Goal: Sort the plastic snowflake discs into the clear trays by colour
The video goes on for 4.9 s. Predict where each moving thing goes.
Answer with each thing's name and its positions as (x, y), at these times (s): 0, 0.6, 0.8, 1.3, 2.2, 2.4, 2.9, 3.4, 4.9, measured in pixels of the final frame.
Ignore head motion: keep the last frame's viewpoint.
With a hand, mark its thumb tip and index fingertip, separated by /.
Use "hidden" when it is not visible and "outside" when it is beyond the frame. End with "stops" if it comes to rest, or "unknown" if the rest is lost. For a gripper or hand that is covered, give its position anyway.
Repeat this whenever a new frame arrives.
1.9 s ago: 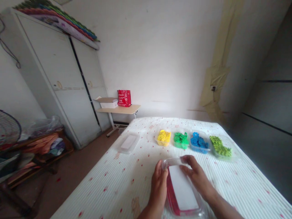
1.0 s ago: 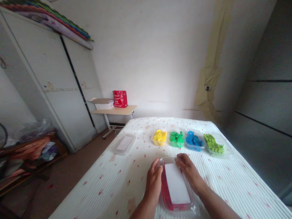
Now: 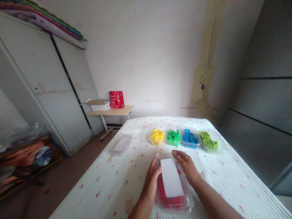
clear tray of red pieces: (172, 186) (172, 188) (173, 187) (171, 188) (165, 175) (166, 174) (165, 174) (162, 175) (166, 174)
clear lid with printed label: (172, 178) (173, 180) (173, 179) (172, 178) (166, 171) (167, 171) (167, 171) (165, 170) (164, 171)
left hand: (160, 167)/(158, 155) (161, 165)/(159, 156) (161, 165)/(160, 156) (157, 167)/(156, 162) (149, 168)/(148, 164) (149, 168)/(149, 168) (150, 171)/(148, 165) (150, 174)/(148, 165) (151, 172)/(151, 167)
right hand: (174, 153)/(172, 153) (177, 158)/(173, 158) (178, 158)/(174, 158) (178, 158)/(176, 156) (181, 159)/(180, 165) (178, 159)/(179, 164) (179, 159)/(178, 159) (179, 157)/(178, 157) (178, 160)/(180, 163)

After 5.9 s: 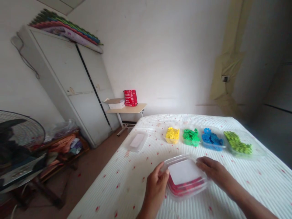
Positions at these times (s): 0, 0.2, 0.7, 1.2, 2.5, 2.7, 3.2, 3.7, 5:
clear lid with printed label: (184, 172) (187, 173) (198, 176) (202, 176) (201, 178) (201, 179) (201, 179) (202, 180) (240, 202)
plain translucent lid: (137, 141) (137, 141) (137, 141) (139, 140) (141, 136) (139, 139) (139, 142) (139, 141) (179, 165)
left hand: (165, 169)/(164, 162) (149, 156)/(148, 149) (138, 149)/(138, 143) (134, 145)/(135, 140) (136, 144)/(140, 141) (137, 144)/(141, 142) (142, 153)/(142, 148) (141, 148)/(135, 139) (158, 153)/(169, 159)
right hand: (197, 162)/(197, 166) (199, 163)/(199, 165) (206, 160)/(204, 161) (209, 160)/(206, 160) (210, 163)/(206, 163) (209, 163)/(207, 165) (208, 163)/(205, 163) (209, 163)/(205, 164) (201, 154)/(194, 144)

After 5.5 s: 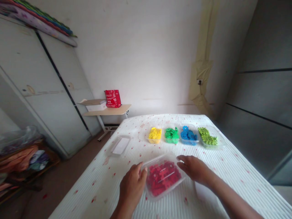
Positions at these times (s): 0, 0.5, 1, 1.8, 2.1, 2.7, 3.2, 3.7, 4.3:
clear lid with printed label: (206, 189) (206, 189) (206, 189) (206, 189) (206, 189) (206, 189) (210, 191) (190, 164) (163, 168)
plain translucent lid: (163, 175) (164, 175) (165, 175) (165, 175) (164, 174) hidden hidden (116, 178) (116, 178)
left hand: (144, 169)/(145, 164) (147, 170)/(147, 176) (148, 170)/(149, 173) (145, 169)/(147, 174) (145, 169)/(146, 168) unknown
right hand: (180, 162)/(177, 161) (179, 164)/(181, 164) (179, 164)/(183, 165) (181, 166)/(180, 164) (178, 163)/(179, 164) (211, 176)/(204, 158) (222, 178)/(225, 178) (212, 160)/(211, 159) (180, 160)/(177, 158)

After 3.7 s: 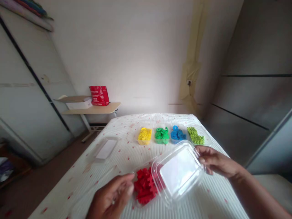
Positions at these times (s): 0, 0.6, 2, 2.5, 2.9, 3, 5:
clear tray of red pieces: (152, 184) (152, 184) (152, 185) (151, 185) (151, 185) (152, 185) (231, 191)
clear lid with printed label: (179, 170) (151, 175) (150, 178) (150, 179) (150, 178) (151, 178) (233, 184)
left hand: (136, 182)/(136, 175) (125, 195)/(136, 184) (132, 177)/(132, 179) (132, 177)/(131, 184) (137, 189)/(129, 177) (137, 192)/(129, 180) unknown
right hand: (200, 162)/(199, 160) (169, 163)/(166, 161) (162, 157)/(165, 160) (161, 158)/(165, 160) (167, 164)/(169, 165) (169, 167)/(171, 167) (206, 197)/(196, 180)

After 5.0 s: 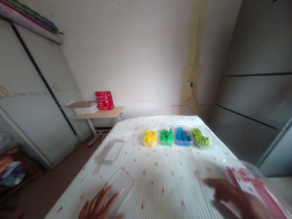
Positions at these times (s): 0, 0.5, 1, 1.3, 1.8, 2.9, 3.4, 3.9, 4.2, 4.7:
plain translucent lid: hidden (117, 190) (101, 199) (103, 179) (135, 176) (150, 178) (152, 179) stops
clear tray of yellow discs: (150, 137) (148, 138) (150, 159) (150, 182) (151, 183) stops
right hand: (215, 196)/(203, 179) (151, 165)/(151, 159) (158, 183)/(153, 172) (159, 195)/(153, 189) (161, 164)/(156, 156) (166, 159)/(165, 157) (157, 151)/(157, 157) (156, 151)/(159, 158) (155, 151)/(159, 158) (160, 153)/(159, 162)

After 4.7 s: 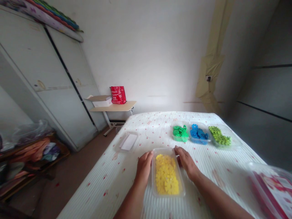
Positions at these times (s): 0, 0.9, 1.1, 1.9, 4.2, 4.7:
plain translucent lid: (167, 172) (165, 171) (167, 173) (167, 173) hidden (228, 139)
clear tray of yellow discs: (167, 175) (165, 174) (166, 175) (166, 175) hidden (226, 142)
clear tray of green discs: (181, 133) (181, 133) (181, 133) (179, 130) (153, 130) (153, 130)
clear tray of blue discs: (199, 134) (199, 134) (199, 134) (198, 133) (167, 131) (167, 131)
clear tray of lime green pieces: (221, 137) (221, 137) (221, 137) (218, 136) (183, 130) (183, 130)
left hand: (154, 153)/(156, 156) (153, 163)/(152, 157) (156, 151)/(154, 143) (189, 139)/(192, 140) unknown
right hand: (176, 148)/(174, 156) (184, 161)/(180, 156) (217, 147)/(210, 138) (232, 142)/(229, 130) (273, 171)/(272, 161) (289, 196)/(283, 179)

